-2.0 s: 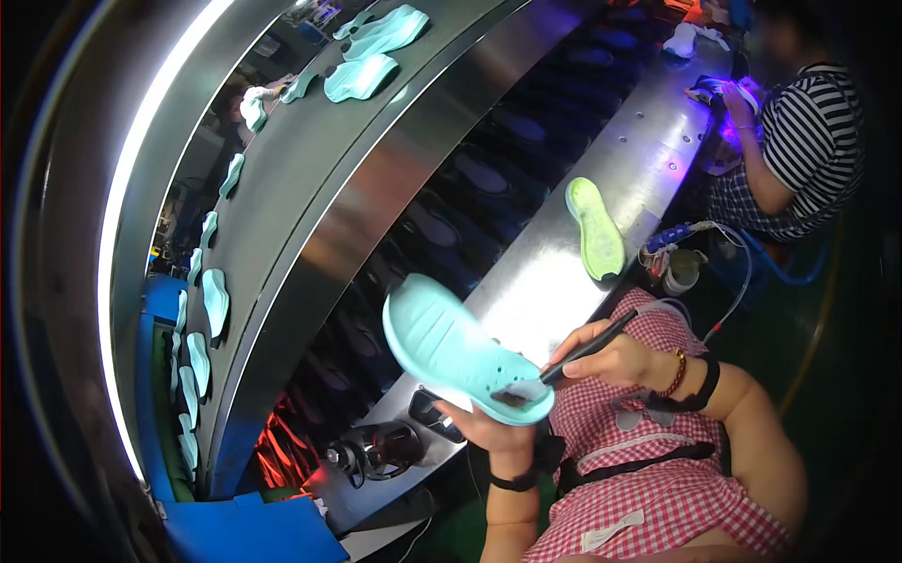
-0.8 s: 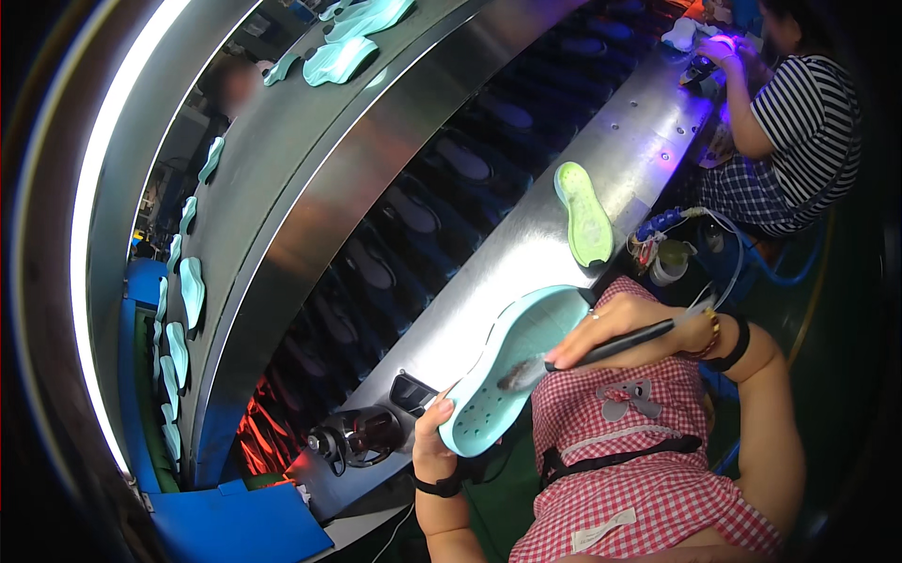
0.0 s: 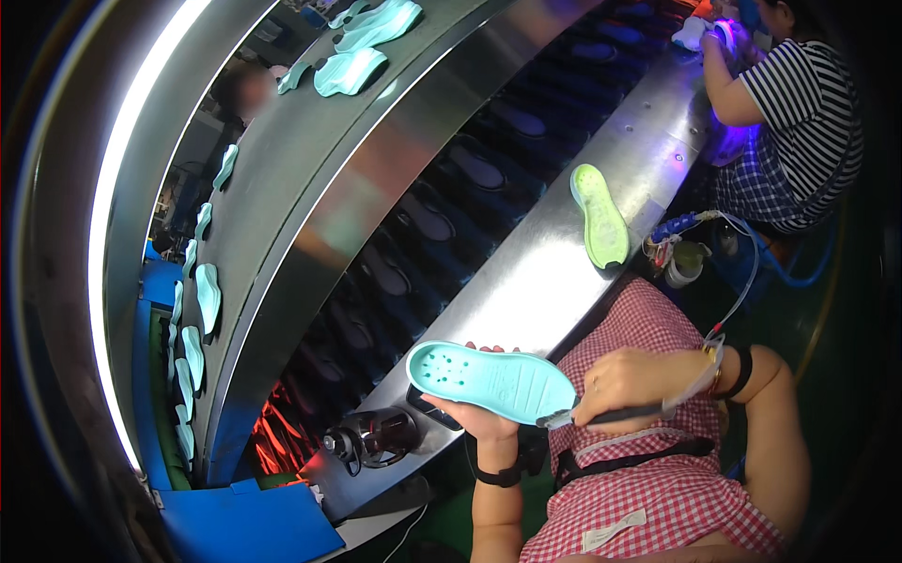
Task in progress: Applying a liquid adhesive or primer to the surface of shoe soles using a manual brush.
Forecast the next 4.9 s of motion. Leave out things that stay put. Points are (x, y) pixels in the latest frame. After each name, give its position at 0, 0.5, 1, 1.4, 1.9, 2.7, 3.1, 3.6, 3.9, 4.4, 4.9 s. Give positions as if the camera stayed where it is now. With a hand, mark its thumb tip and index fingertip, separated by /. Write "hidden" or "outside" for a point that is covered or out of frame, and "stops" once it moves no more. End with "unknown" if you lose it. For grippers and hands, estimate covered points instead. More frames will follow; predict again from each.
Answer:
black-handled glue brush: (603, 415) (592, 387) (582, 374) (576, 362) (583, 372) (610, 323) (579, 324) (584, 358) (621, 273) (626, 262) (615, 271)
light blue shoe sole: (490, 383) (472, 381) (466, 338) (459, 330) (538, 326) (543, 362) (542, 332) (510, 323) (277, 279) (225, 241) (225, 241)
light blue shoe sole: (350, 72) (350, 72) (350, 72) (350, 72) (350, 72) (350, 72) (350, 72) (350, 72) (350, 72) (350, 72) (326, 171)
left hand: (424, 394)/(473, 345) (401, 408)/(438, 347) (445, 387)/(468, 337) (437, 380)/(460, 334) (480, 349)/(525, 332) (509, 372)/(533, 362) (508, 353)/(544, 341) (479, 346)/(513, 328) (254, 320)/(277, 272) (357, 118)/(321, 111) (316, 302)/(280, 289)
right hand: (590, 422)/(580, 417) (588, 408)/(567, 401) (566, 394)/(549, 386) (564, 387)/(543, 377) (578, 390)/(554, 388) (611, 345)/(588, 346) (567, 347)/(555, 341) (567, 379)/(553, 370) (632, 266)/(617, 261) (628, 266)/(619, 256) (619, 273)/(606, 261)

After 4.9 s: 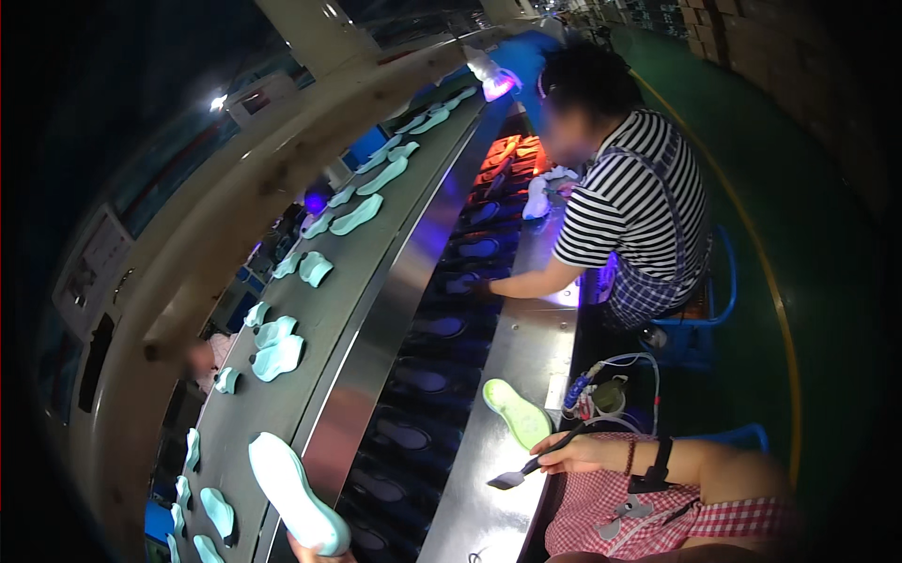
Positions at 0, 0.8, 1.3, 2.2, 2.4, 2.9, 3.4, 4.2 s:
black-handled glue brush: (541, 459) (510, 485) (542, 521) (548, 518) (546, 518) (535, 512) (552, 515) (536, 509)
light blue shoe sole: (297, 495) (511, 531) (487, 545) (455, 558) (445, 558) (432, 521) (503, 507) (473, 546)
left hand: (317, 559)/(285, 552) (475, 547)/(499, 509) outside/(474, 527) outside/(437, 541) outside/(423, 547) (444, 561)/(452, 522) (479, 539)/(506, 515) (433, 562)/(457, 525)
right hand: (544, 459)/(531, 455) (505, 495)/(497, 492) (544, 537)/(531, 537) (551, 538)/(531, 542) (551, 536)/(530, 537) (526, 530)/(512, 529) (555, 529)/(536, 537) (542, 522)/(523, 518)

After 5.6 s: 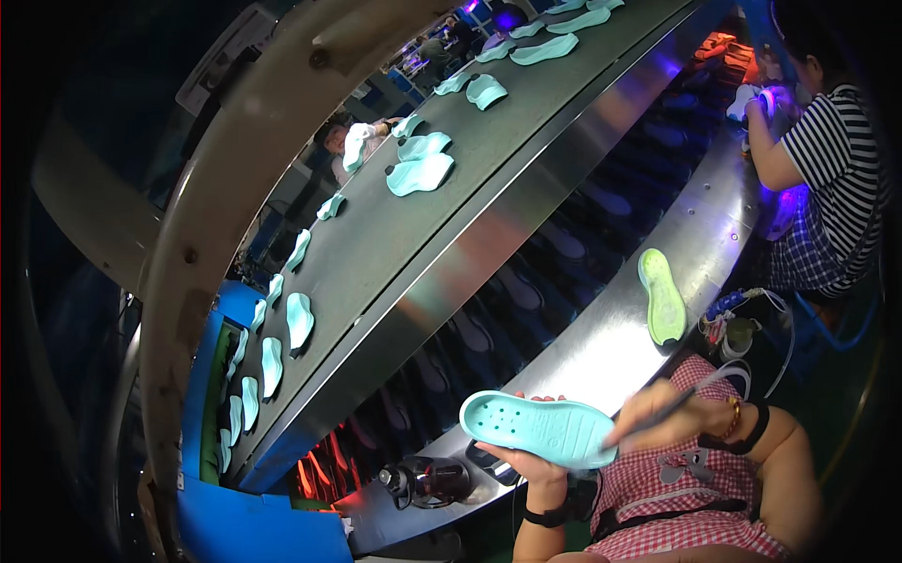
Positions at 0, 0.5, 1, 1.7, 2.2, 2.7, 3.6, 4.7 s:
black-handled glue brush: (641, 424) (643, 445) (638, 400) (632, 423) (642, 407) (668, 426) (665, 381) (688, 321)
light blue shoe sole: (540, 428) (535, 428) (536, 418) (544, 373) (547, 372) (610, 390) (602, 389) (344, 272)
left hand: (473, 446)/(518, 394) (468, 446)/(512, 391) (467, 438)/(516, 387) (521, 411)/(547, 372) (518, 408)/(550, 372) (573, 395)/(597, 382) (576, 397)/(597, 386) (356, 253)/(378, 250)
right hand: (625, 450)/(609, 440) (635, 455)/(621, 449) (632, 416)/(621, 409) (622, 418)/(613, 410) (630, 428)/(615, 420) (667, 437)/(646, 440) (664, 402)/(644, 400) (692, 318)/(683, 314)

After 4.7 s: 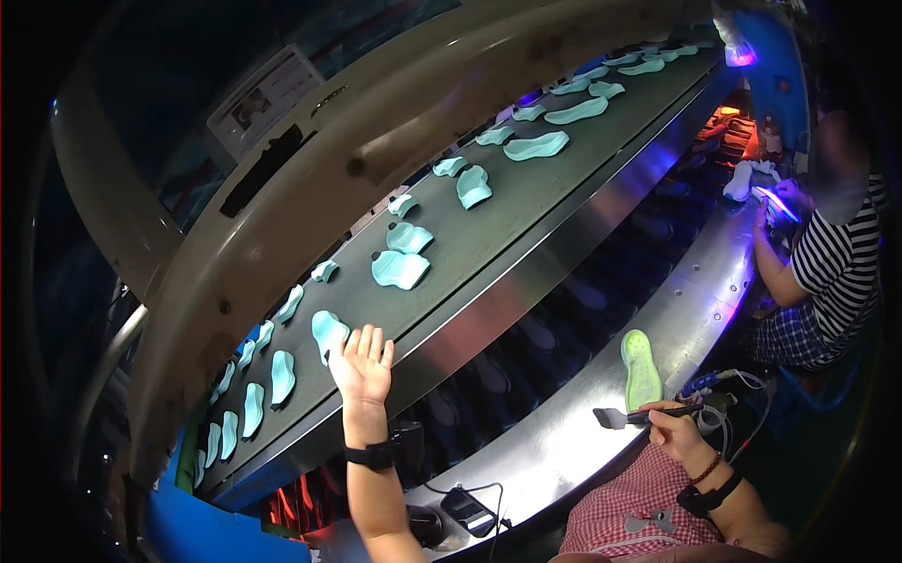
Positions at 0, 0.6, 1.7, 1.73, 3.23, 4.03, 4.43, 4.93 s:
black-handled glue brush: (648, 415) (654, 412) (648, 403) (649, 403) (602, 453) (606, 445) (612, 444) (613, 446)
light blue shoe sole: (400, 269) (388, 273) (488, 432) (496, 446) (557, 470) (566, 457) (569, 455) (572, 462)
left hand: (336, 332)/(359, 327) (413, 282)/(388, 247) (464, 462)/(483, 442) (473, 468)/(494, 448) (515, 465)/(554, 444) (518, 458)/(554, 428) (496, 458)/(521, 422) (507, 451)/(519, 419)
right hand: (653, 413)/(644, 409) (659, 409)/(652, 407) (645, 408)/(644, 398) (645, 408)/(644, 397) (589, 471)/(581, 465) (602, 454)/(594, 444) (612, 454)/(600, 442) (613, 457)/(602, 445)

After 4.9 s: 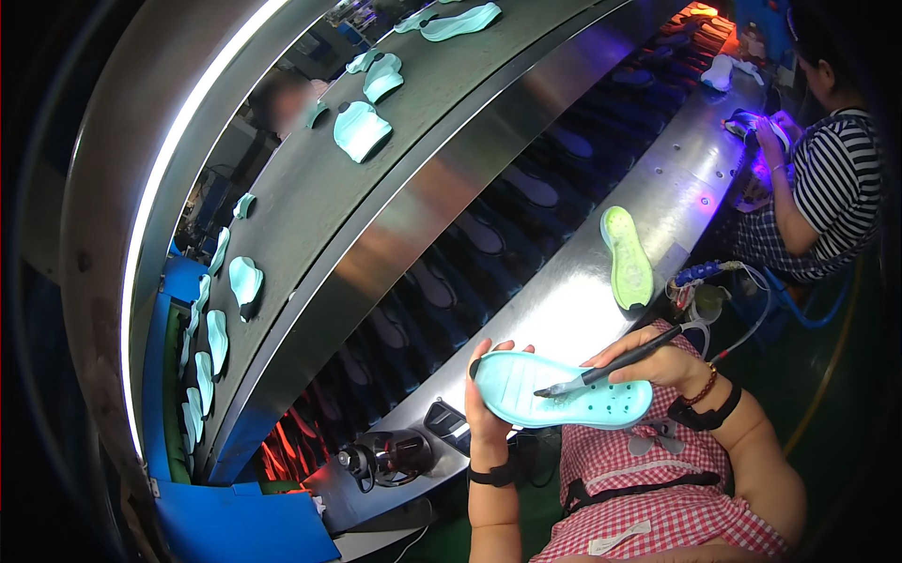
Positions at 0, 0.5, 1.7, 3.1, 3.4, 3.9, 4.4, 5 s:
black-handled glue brush: (609, 367) (598, 364) (646, 367) (594, 366) (580, 376) (567, 386) (584, 359) (600, 361)
light blue shoe sole: (560, 393) (545, 361) (578, 300) (542, 364) (528, 375) (514, 377) (505, 385) (479, 381)
left hand: (475, 386)/(484, 337) (597, 399)/(583, 371) (606, 312)/(605, 301) (475, 385)/(533, 330) (464, 387)/(511, 340) (460, 387)/(501, 344) (450, 399)/(489, 349) (418, 411)/(452, 346)
right hand: (610, 382)/(594, 366) (594, 379)/(582, 362) (608, 362)/(600, 343) (589, 379)/(581, 359) (573, 387)/(563, 367) (559, 399)/(546, 384) (570, 398)/(553, 388) (592, 386)/(575, 374)

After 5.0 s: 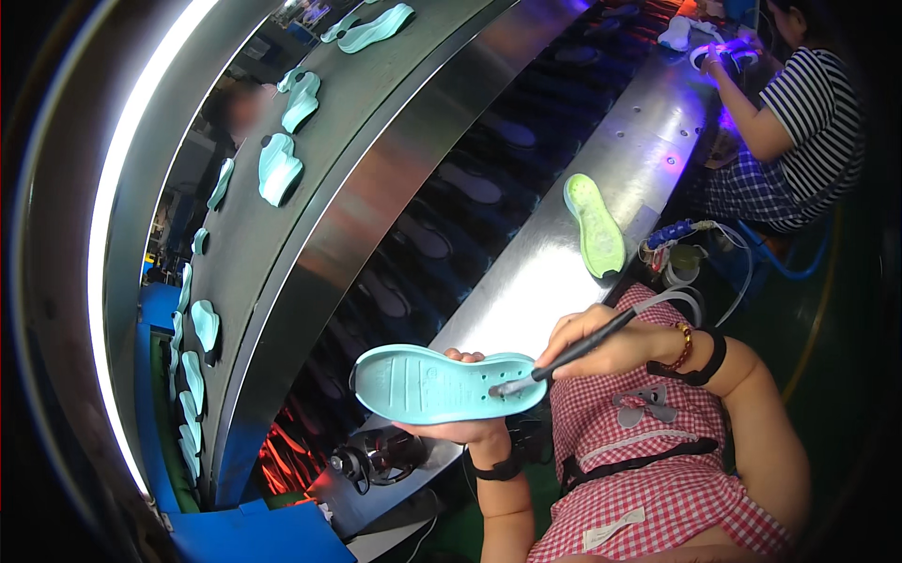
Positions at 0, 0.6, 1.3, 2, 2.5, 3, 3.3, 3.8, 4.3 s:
black-handled glue brush: (571, 353) (587, 369) (628, 342) (591, 382) (598, 342) (624, 336) (599, 353) (613, 349) (641, 358)
light blue shoe sole: (450, 386) (483, 324) (548, 367) (507, 360) (494, 366) (482, 365) (477, 340) (480, 319) (573, 321)
left hand: (393, 424)/(416, 353) (457, 374)/(491, 334) (494, 390)/(531, 374) (445, 378)/(489, 329) (419, 394)/(461, 330) (404, 401)/(438, 326) (457, 381)/(476, 323) (456, 361)/(484, 312) (526, 334)/(555, 319)
right hand: (565, 380)/(545, 370) (576, 392)/(556, 382) (624, 375)/(598, 375) (588, 390)/(573, 379) (591, 386)/(574, 375) (609, 374)/(591, 371) (592, 368)/(575, 362) (606, 371)/(585, 363) (641, 369)/(615, 375)

